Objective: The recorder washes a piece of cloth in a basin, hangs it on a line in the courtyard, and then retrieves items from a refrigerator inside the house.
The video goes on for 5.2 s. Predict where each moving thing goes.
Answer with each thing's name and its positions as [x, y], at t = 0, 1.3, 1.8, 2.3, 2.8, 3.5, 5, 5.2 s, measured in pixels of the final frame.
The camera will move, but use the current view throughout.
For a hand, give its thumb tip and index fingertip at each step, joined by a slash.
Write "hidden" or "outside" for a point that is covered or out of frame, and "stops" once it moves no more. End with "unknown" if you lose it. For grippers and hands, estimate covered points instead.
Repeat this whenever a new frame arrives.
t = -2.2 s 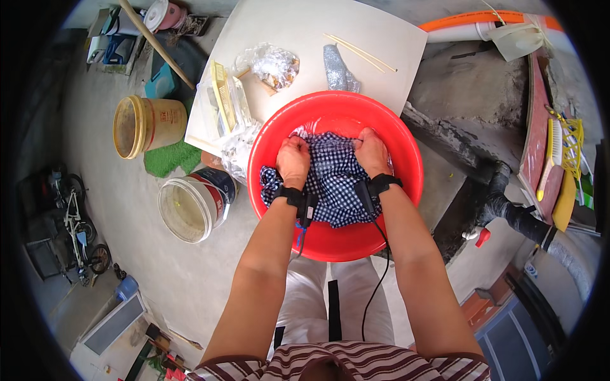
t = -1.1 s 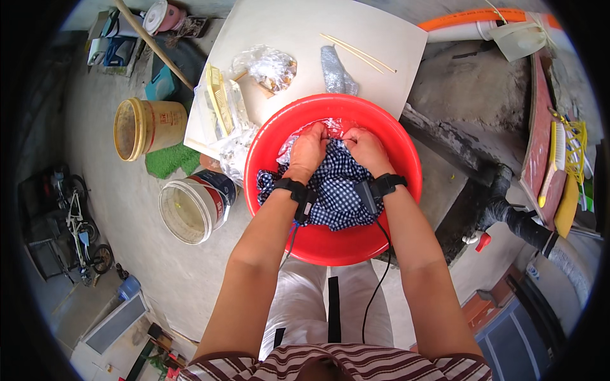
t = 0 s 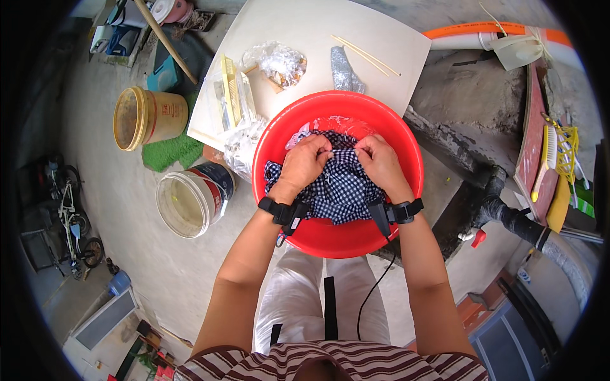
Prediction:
navy and white checkered cloth: [335, 183] [338, 188] [335, 186] [331, 186] [337, 181] [333, 182] [318, 184] [317, 180]
left hand: [329, 155]/[325, 151] [344, 154]/[343, 145] [338, 167]/[334, 159] [334, 159]/[331, 153] [320, 172]/[316, 163] [291, 194]/[290, 190] [284, 202]/[283, 201] [296, 202]/[291, 197]
right hand: [357, 152]/[360, 149] [349, 158]/[352, 154] [353, 160]/[356, 154] [347, 167]/[351, 150] [370, 165]/[369, 161] [383, 188]/[383, 184] [311, 205]/[313, 198] [317, 202]/[322, 197]

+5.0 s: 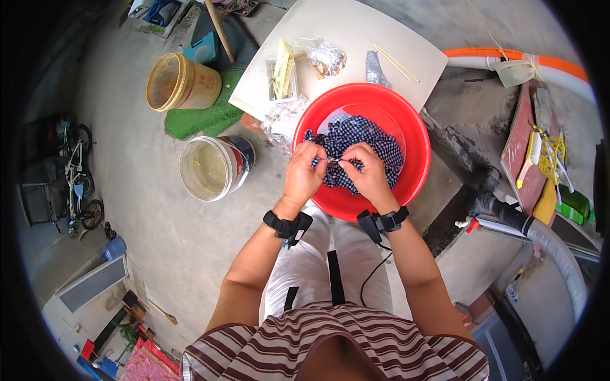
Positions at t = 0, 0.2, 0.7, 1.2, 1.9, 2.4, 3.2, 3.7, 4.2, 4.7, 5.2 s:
left hand: [321, 160]/[322, 157] [330, 162]/[328, 156] [349, 164]/[350, 161] [353, 156]/[354, 150] [343, 152]/[345, 150] [361, 159]/[362, 149] [352, 149]/[352, 147] [370, 165]/[374, 160] [370, 157]/[372, 142] [367, 156]/[368, 154] [377, 168]/[378, 165]
right hand: [342, 164]/[345, 158] [348, 162]/[353, 158] [354, 155]/[357, 152] [359, 159]/[357, 153] [364, 156]/[366, 153] [368, 156]/[365, 154] [372, 160]/[374, 158] [371, 151]/[370, 150] [375, 155]/[371, 152] [378, 165]/[382, 153] [383, 158]/[386, 155]

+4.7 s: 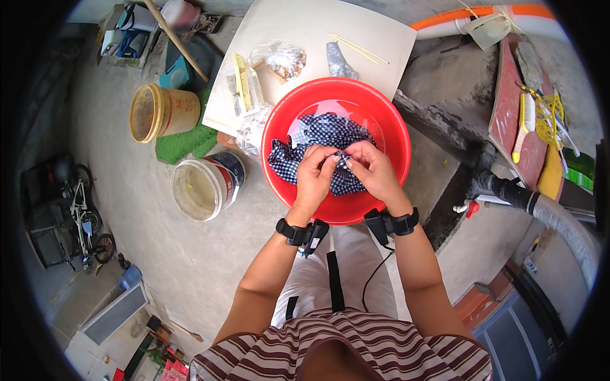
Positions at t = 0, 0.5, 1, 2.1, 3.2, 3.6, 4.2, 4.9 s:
navy and white checkered cloth: [325, 143] [327, 144] [329, 141] [327, 141] [328, 145] [327, 143] [330, 145] [336, 149]
left hand: [336, 157]/[336, 154] [347, 167]/[349, 164] [345, 153]/[344, 149] [348, 160]/[348, 152] [354, 170]/[357, 167] [358, 163]/[358, 148] [348, 163]/[347, 159] [336, 158]/[338, 153]
right hand: [350, 164]/[351, 150] [355, 154]/[358, 151] [352, 162]/[351, 153] [357, 161]/[352, 154] [358, 156]/[359, 154] [363, 158]/[356, 154] [364, 172]/[370, 167] [361, 170]/[366, 166]

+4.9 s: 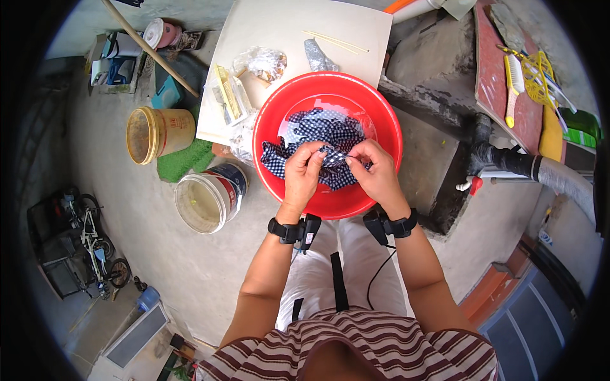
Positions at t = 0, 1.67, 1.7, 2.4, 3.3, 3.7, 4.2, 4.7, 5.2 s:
navy and white checkered cloth: [322, 143] [345, 225] [341, 218] [350, 215] [349, 192] [349, 207] [363, 214] [365, 211] [363, 200]
left hand: [323, 152]/[326, 147] [293, 201]/[297, 187] [295, 198]/[298, 185] [340, 222]/[344, 208] [325, 190]/[321, 182] [304, 200]/[309, 190] [345, 231]/[351, 219] [351, 215]/[352, 189] [352, 202]/[353, 182]
right hand: [351, 160]/[355, 156] [369, 183]/[367, 178] [365, 179]/[362, 176] [344, 170]/[346, 171] [347, 211]/[354, 208] [365, 213]/[361, 212] [368, 189]/[368, 189] [362, 198]/[353, 193] [365, 206]/[354, 194]

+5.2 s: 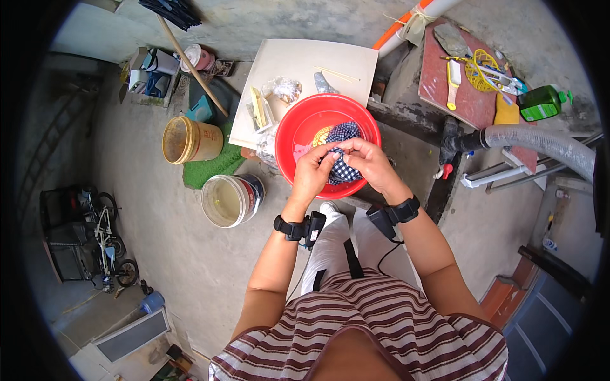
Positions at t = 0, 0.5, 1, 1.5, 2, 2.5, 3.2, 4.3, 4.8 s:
navy and white checkered cloth: [343, 155] [338, 154] [340, 154] [341, 159] [325, 158] [182, 179] [318, 169] [330, 164] [334, 160]
left hand: [337, 156]/[337, 146] [323, 156]/[323, 151] [335, 164]/[337, 156] [333, 159]/[335, 148] [296, 137]/[298, 132] unknown
right hand: [344, 157]/[337, 150] [342, 167]/[344, 168] [341, 156]/[339, 152] [339, 152]/[339, 143] [338, 168]/[343, 169] unknown

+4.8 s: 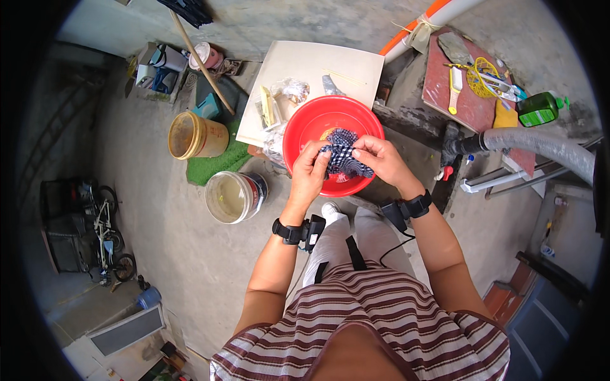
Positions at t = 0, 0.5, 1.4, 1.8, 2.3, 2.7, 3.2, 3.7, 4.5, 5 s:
navy and white checkered cloth: [343, 155] [343, 151] [341, 153] [322, 132] [323, 148] [336, 156] [334, 156] [334, 156] [338, 156] [339, 151]
left hand: [328, 154]/[330, 147] [344, 166]/[347, 158] [327, 157]/[331, 151] [241, 107]/[239, 87] [283, 127]/[285, 115] [340, 172]/[347, 166] [318, 160]/[318, 149] [327, 163]/[324, 145] [337, 159]/[339, 150] [329, 159]/[331, 151]
right hand: [354, 155]/[352, 155] [346, 149]/[344, 149] [352, 165]/[354, 163] [358, 81]/[365, 76] [346, 131]/[342, 132] [338, 141]/[338, 140] [350, 149]/[344, 151] [340, 148]/[337, 147] [348, 150]/[342, 145] [352, 150]/[352, 150]

